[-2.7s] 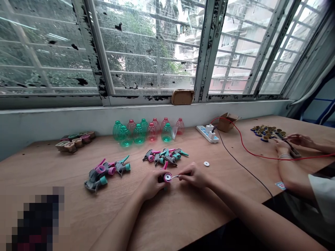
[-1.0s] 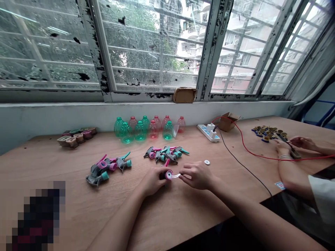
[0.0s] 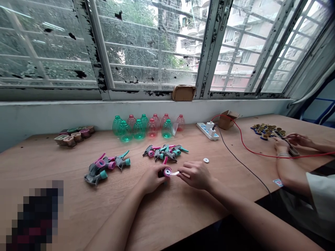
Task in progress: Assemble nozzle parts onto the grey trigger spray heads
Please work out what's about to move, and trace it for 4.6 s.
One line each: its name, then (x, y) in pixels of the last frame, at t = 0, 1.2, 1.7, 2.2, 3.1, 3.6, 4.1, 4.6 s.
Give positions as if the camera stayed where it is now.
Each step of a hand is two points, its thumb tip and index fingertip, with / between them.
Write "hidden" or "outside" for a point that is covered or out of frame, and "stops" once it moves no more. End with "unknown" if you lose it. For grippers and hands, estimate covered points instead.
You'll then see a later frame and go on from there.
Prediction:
grey spray head with pink collar: (164, 172) (164, 172) (158, 168) (160, 172) (161, 171) (160, 170) (162, 172) (164, 174)
left hand: (167, 178)/(171, 173) (168, 178)/(172, 173) (163, 172)/(166, 167) (167, 173)/(168, 175) (171, 171)/(170, 173) (171, 170)/(170, 172) (175, 175)/(172, 179) (176, 177)/(173, 180)
right hand: (178, 175)/(179, 173) (177, 173)/(179, 173) (178, 169)/(182, 173) (176, 173)/(180, 175) (177, 172)/(180, 177) (178, 172)/(180, 177) (178, 177)/(182, 178) (178, 179)/(182, 181)

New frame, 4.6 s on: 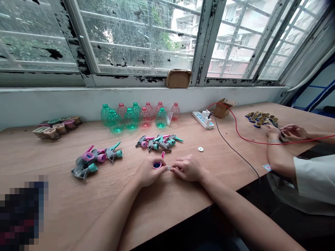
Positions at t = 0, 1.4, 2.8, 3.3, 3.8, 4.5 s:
grey spray head with pink collar: (157, 165) (153, 161) (156, 162) (128, 141) (117, 146) (101, 152)
metal tweezers: (170, 169) hidden (204, 143) (169, 140) (164, 153) (164, 152)
white round gasket: hidden (164, 160) (201, 149) stops
left hand: (169, 167)/(167, 170) (165, 160)/(163, 163) (166, 162)/(165, 164) (133, 145)/(131, 137) (114, 148)/(115, 140) (140, 152)/(146, 145)
right hand: (172, 169)/(176, 170) (172, 173)/(176, 168) (202, 146)/(205, 150) (168, 144)/(170, 149) (164, 155)/(166, 157) (164, 153)/(165, 156)

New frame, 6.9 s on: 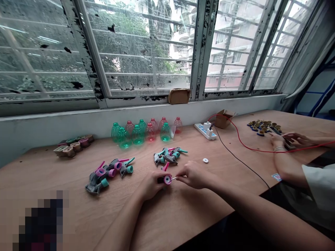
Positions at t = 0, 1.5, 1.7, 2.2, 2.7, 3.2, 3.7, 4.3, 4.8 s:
grey spray head with pink collar: (164, 178) (163, 173) (163, 174) (164, 174) (165, 174) (167, 177) (167, 177) (121, 159) (117, 164)
metal tweezers: (174, 178) (173, 173) (173, 173) (173, 174) (181, 168) (213, 156) (211, 158) (176, 154) (173, 158)
white round gasket: (167, 179) (166, 172) (166, 173) (168, 173) (178, 167) (208, 156) (206, 159) stops
left hand: (168, 183)/(173, 181) (168, 177)/(169, 171) (169, 177)/(169, 171) (171, 179)/(172, 173) (170, 179)/(172, 173) (170, 182)/(174, 177) (169, 182)/(174, 177) (131, 163)/(130, 156) (158, 170)/(162, 155)
right hand: (177, 178)/(179, 183) (175, 174)/(176, 182) (175, 173)/(175, 182) (174, 174)/(172, 181) (184, 170)/(183, 176) (214, 157)/(214, 161) (212, 157)/(213, 159) (177, 156)/(174, 158) (175, 163)/(174, 155)

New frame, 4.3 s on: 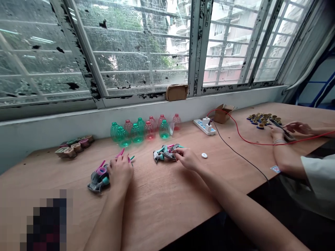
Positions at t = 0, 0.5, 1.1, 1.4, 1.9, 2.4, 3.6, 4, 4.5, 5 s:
grey spray head with teal collar: (158, 155) (159, 156) (158, 165) (157, 166) (158, 170) (159, 171) (164, 175) (164, 178) (165, 180) (166, 181)
metal tweezers: (174, 151) (171, 155) (169, 158) (167, 160) (168, 168) (168, 171) (171, 174) (174, 176) (175, 178) (176, 179)
white round gasket: hidden hidden hidden (159, 166) (161, 171) (163, 172) (167, 177) (168, 178) (170, 181) (170, 182)
left hand: (130, 161)/(129, 155) (157, 167)/(160, 153) (157, 171)/(162, 160) (159, 170)/(162, 162) (164, 176)/(165, 168) (164, 177)/(167, 169) (166, 181)/(169, 179) (168, 183)/(171, 180) (172, 185)/(173, 185) unknown
right hand: (175, 153)/(172, 155) (173, 160)/(173, 152) (173, 162)/(172, 158) (171, 165)/(168, 159) (172, 168)/(175, 172) (175, 172)/(176, 175) (176, 173)/(180, 177) (177, 177)/(181, 181) (179, 178)/(182, 182) (180, 179)/(182, 182)

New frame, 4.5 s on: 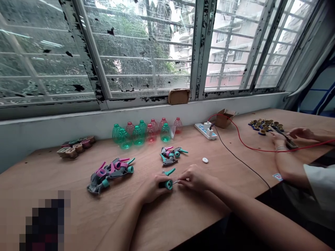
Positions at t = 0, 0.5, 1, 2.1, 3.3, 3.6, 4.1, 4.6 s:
grey spray head with teal collar: (166, 184) (167, 184) (167, 185) (168, 185) (168, 183) (166, 179) stops
metal tweezers: (176, 182) (177, 183) (177, 183) (178, 183) (178, 183) (176, 180) (178, 179) (179, 176)
white round gasket: (170, 185) (171, 185) (171, 186) (172, 187) (172, 184) (169, 179) (173, 179) (173, 178)

